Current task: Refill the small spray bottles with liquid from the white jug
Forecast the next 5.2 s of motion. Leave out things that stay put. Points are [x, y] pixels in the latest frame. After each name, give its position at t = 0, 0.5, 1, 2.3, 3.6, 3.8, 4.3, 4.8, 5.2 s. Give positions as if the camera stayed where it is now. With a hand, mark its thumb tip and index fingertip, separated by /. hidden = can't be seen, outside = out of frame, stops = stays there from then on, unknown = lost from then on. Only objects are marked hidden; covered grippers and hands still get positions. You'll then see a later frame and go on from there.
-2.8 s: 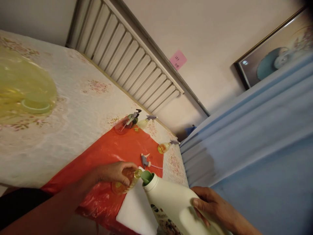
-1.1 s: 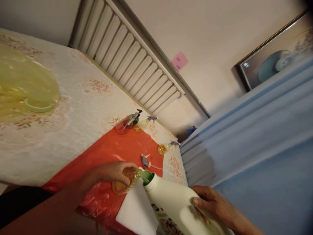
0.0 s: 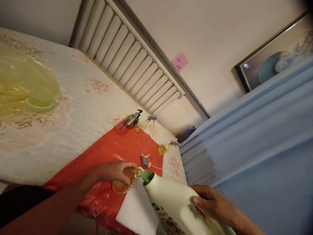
white detergent jug with green spout: [179, 208] [179, 207] [179, 207] [179, 207] [180, 208] [180, 208] [180, 208] [176, 210] [173, 199]
right hand: [191, 199]/[191, 207] [191, 199]/[191, 207] [190, 198]/[191, 207] [191, 198]/[191, 206] [191, 199]/[191, 207] [192, 198]/[192, 207] [191, 197]/[192, 207] [190, 202]/[191, 212] [185, 198]/[187, 196]

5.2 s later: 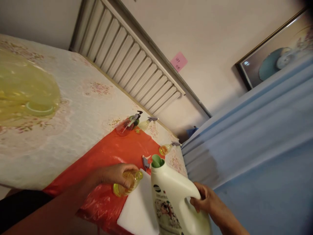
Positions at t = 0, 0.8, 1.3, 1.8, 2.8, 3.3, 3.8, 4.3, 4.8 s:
white detergent jug with green spout: [175, 202] [141, 142] [135, 141] stops
gray trigger spray head with tube: [146, 162] [146, 162] [146, 162] [156, 158] [180, 149] [174, 148] [146, 170] stops
right hand: [188, 201]/[189, 198] [155, 152]/[156, 148] [148, 152]/[149, 144] unknown

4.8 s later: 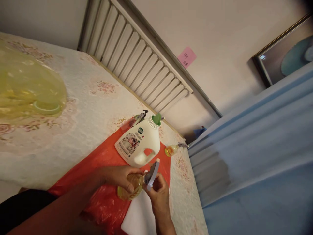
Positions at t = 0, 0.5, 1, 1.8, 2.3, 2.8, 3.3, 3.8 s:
right hand: [143, 183]/[147, 178] [144, 183]/[146, 173] [144, 184]/[146, 174] [137, 181]/[144, 175] [144, 182]/[142, 178] [140, 182]/[145, 176] [140, 180]/[144, 176] [144, 185]/[142, 177]

